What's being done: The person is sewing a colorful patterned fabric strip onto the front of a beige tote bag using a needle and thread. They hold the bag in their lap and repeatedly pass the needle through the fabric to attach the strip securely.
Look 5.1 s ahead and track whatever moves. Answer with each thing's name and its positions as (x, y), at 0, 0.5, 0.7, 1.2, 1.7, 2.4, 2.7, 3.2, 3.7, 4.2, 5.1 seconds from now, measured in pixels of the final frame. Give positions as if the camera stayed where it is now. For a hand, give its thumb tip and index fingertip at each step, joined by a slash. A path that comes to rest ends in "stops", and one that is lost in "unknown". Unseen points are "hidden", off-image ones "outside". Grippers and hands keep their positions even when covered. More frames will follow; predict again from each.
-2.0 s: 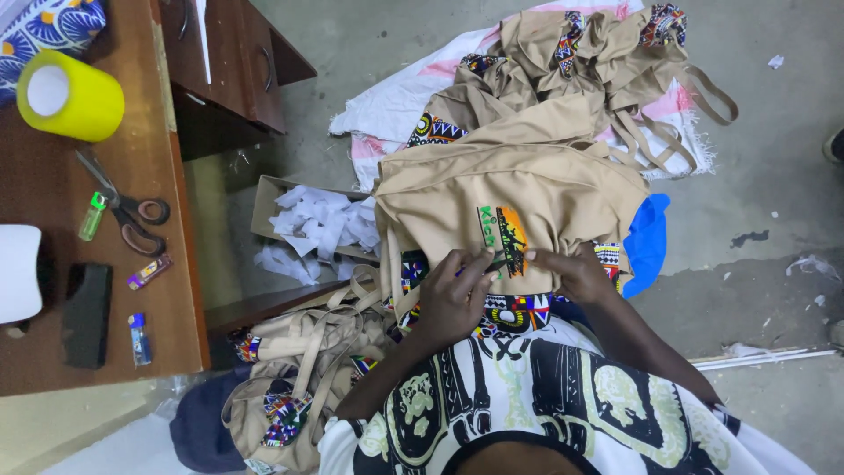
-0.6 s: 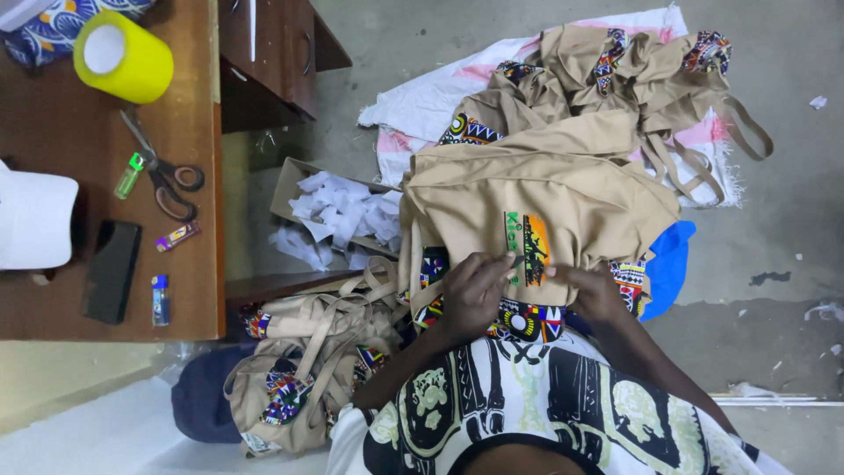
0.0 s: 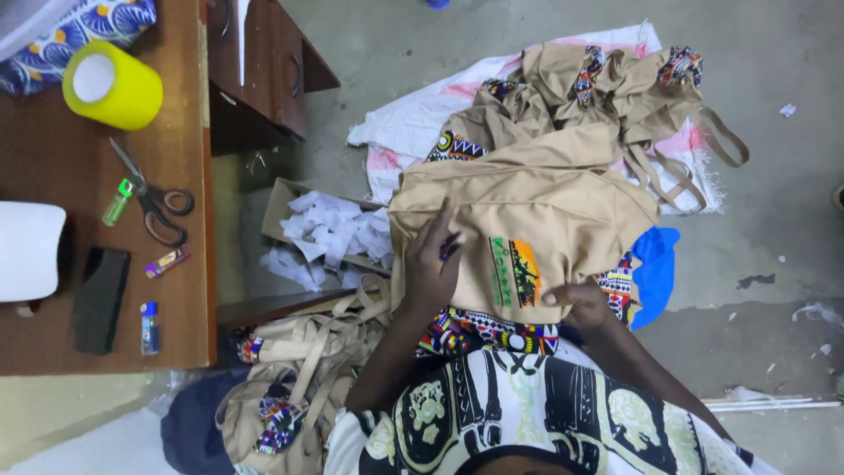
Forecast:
purple thread snips: (448, 245) (385, 243) (260, 262) hidden hidden (166, 313) stops
blue lighter: (149, 327) (149, 327) (149, 327) (149, 327) (150, 341) (417, 288) (496, 285) (483, 272) (494, 267) (492, 260) (499, 284)
beige tote bag with logo and patterned strip: (521, 264) (525, 254) (545, 197) (535, 218) (541, 219) (545, 225) (550, 229) (543, 228) (539, 225) stops
left hand: (458, 241)/(447, 199) (395, 236)/(380, 202) (286, 249)/(260, 232) (167, 280)/(157, 277) (137, 283)/(127, 281) (421, 282)/(432, 256) (498, 259)/(510, 268) (476, 250)/(492, 294) (486, 245)/(499, 282) (487, 241)/(495, 281) (494, 255)/(499, 294)
right hand: (550, 289)/(532, 255) (568, 298)/(561, 284) (611, 255)/(633, 226) (548, 259)/(552, 242) (554, 277)/(556, 264) (542, 280)/(547, 277) (539, 290)/(548, 287) (534, 285)/(533, 280) (537, 280)/(517, 277) (547, 281)/(532, 276) (542, 277)/(519, 272)

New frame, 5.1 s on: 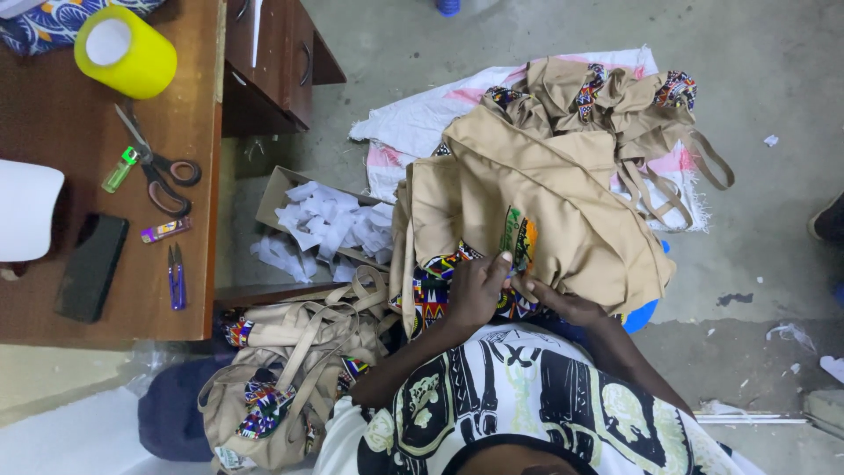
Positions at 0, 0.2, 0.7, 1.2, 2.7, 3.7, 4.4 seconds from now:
blue lighter: (506, 280) (507, 278) (498, 256) (496, 250) (499, 246) (404, 259) (476, 290)
beige tote bag with logo and patterned strip: (543, 222) (543, 223) (542, 223) (542, 223) (542, 234) (538, 270) (558, 308)
beige tote bag with logo and patterned strip: hidden hidden hidden hidden hidden (513, 138) (533, 160)
left hand: (506, 249)/(507, 289) (506, 245)/(506, 286) (494, 233)/(498, 274) (489, 223)/(496, 266) (498, 221)/(496, 259) (422, 255)/(405, 252) (488, 299)/(490, 307)
right hand: (542, 279)/(521, 272) (548, 275)/(525, 268) (550, 285)/(530, 280) (553, 294)/(537, 278) (519, 271)/(523, 268) (596, 256)/(616, 268) (592, 147)/(589, 151)

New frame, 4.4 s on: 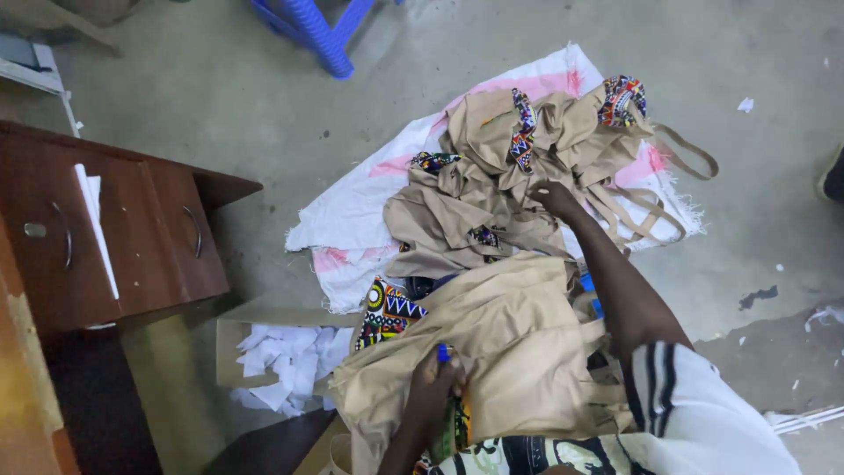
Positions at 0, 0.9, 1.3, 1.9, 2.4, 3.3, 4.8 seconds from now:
blue lighter: (443, 355) (401, 344) (422, 285) (465, 349) (337, 358) hidden (108, 451)
beige tote bag with logo and patterned strip: (481, 363) (510, 412) (546, 412) (546, 412) (546, 412) hidden hidden
beige tote bag with logo and patterned strip: (481, 218) (491, 261) (483, 269) (457, 272) (440, 287) (455, 294) (466, 312)
left hand: (455, 361)/(459, 369) (430, 319)/(418, 317) (461, 296)/(427, 278) (491, 357)/(481, 350) (373, 339)/(369, 325) (443, 343)/(448, 337) (114, 441)/(98, 435)
right hand: (528, 196)/(527, 199) (546, 277)/(540, 271) (447, 389)/(427, 396) (475, 234)/(471, 225) (477, 217)/(488, 223) (528, 277)/(521, 273) (505, 312)/(498, 305)

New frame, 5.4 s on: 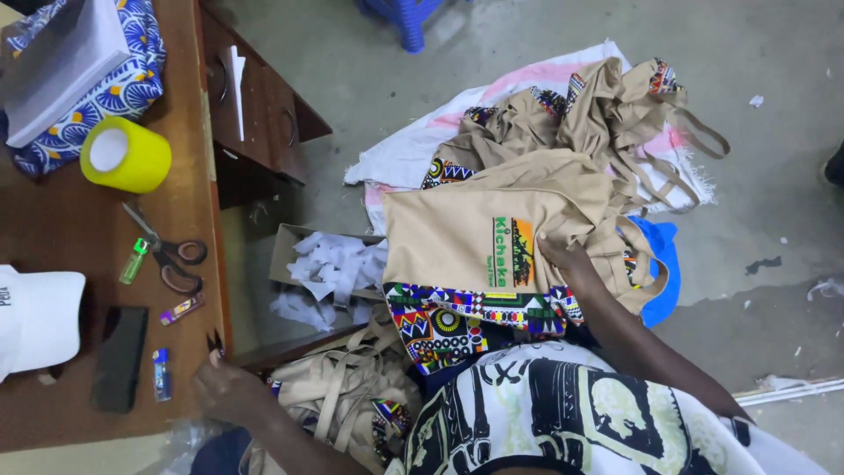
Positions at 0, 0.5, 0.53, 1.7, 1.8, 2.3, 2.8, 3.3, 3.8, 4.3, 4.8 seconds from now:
purple thread snips: (215, 347) (482, 280) (483, 278) (507, 268) (507, 270) (495, 274) (493, 275) (495, 267) stops
beige tote bag with logo and patterned strip: (498, 257) (496, 271) (498, 268) (505, 274) stops
left hand: (211, 351)/(215, 359) (505, 277)/(494, 241) (506, 274)/(498, 240) (517, 271)/(508, 250) (516, 271)/(508, 250) (509, 272)/(499, 249) (509, 270)/(499, 246) (508, 268)/(504, 250) (505, 267)/(496, 247) (501, 267)/(489, 245) (503, 262)/(498, 244)
right hand: (533, 241)/(534, 232) (536, 259)/(533, 240) (539, 259)/(535, 242) (537, 263)/(532, 244) (536, 269)/(532, 248) (546, 269)/(535, 252) (544, 266)/(532, 253) (537, 258)/(523, 261) (541, 262)/(524, 259) (539, 262)/(520, 261) (541, 261)/(522, 255)

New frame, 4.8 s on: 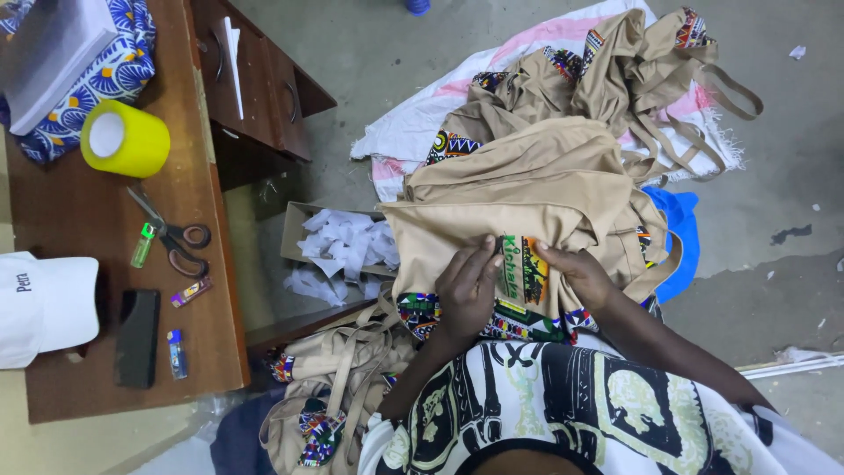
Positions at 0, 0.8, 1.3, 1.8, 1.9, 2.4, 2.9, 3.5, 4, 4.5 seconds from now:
left hand: (503, 254)/(498, 235) (504, 267)/(503, 245) (501, 263)/(506, 249) (500, 265)/(504, 247) (500, 266)/(504, 246) (497, 264)/(504, 253) (500, 267)/(502, 248) (498, 268)/(501, 250) (502, 260)/(500, 247) (509, 267)/(507, 247)
right hand: (549, 249)/(530, 241) (542, 231)/(530, 244) (540, 237)/(532, 249) (550, 246)/(535, 249) (550, 246)/(535, 249) (536, 242)/(527, 254) (531, 247)/(523, 256) (530, 247)/(521, 253) (529, 248)/(525, 259) (531, 257)/(523, 244)

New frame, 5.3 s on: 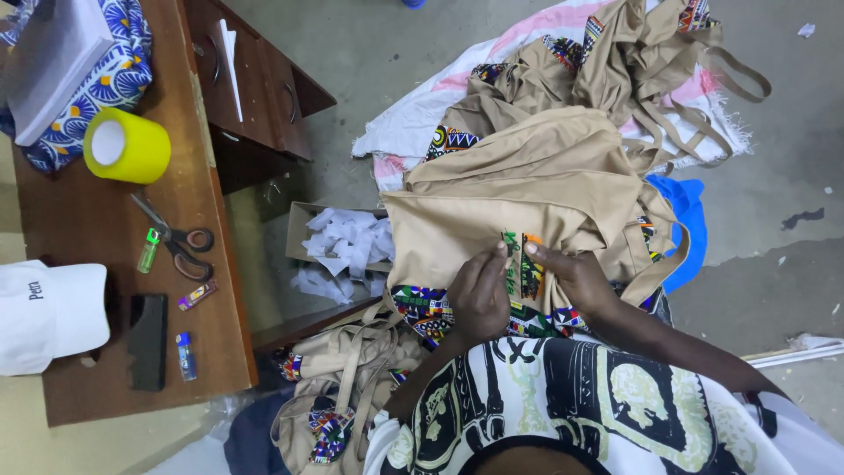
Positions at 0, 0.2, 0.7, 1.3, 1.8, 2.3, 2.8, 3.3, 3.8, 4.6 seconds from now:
purple thread snips: (489, 260) (486, 259) (480, 256) (499, 264) (523, 283) (502, 273) stops
left hand: (506, 261)/(506, 245) (505, 258)/(503, 241) (492, 247)/(490, 230) (513, 267)/(510, 243) (528, 293)/(529, 274) (507, 281)/(504, 261) (508, 283)/(506, 262) (506, 281)/(506, 261) (503, 282)/(504, 262) (503, 275)/(505, 259)
right hand: (530, 254)/(524, 248) (529, 256)/(523, 245) (548, 239)/(537, 239) (567, 232)/(557, 222) (554, 248)/(543, 237) (562, 237)/(550, 244) (551, 246)/(543, 253) (547, 241)/(543, 258) (550, 242)/(546, 255) (554, 240)/(546, 248)

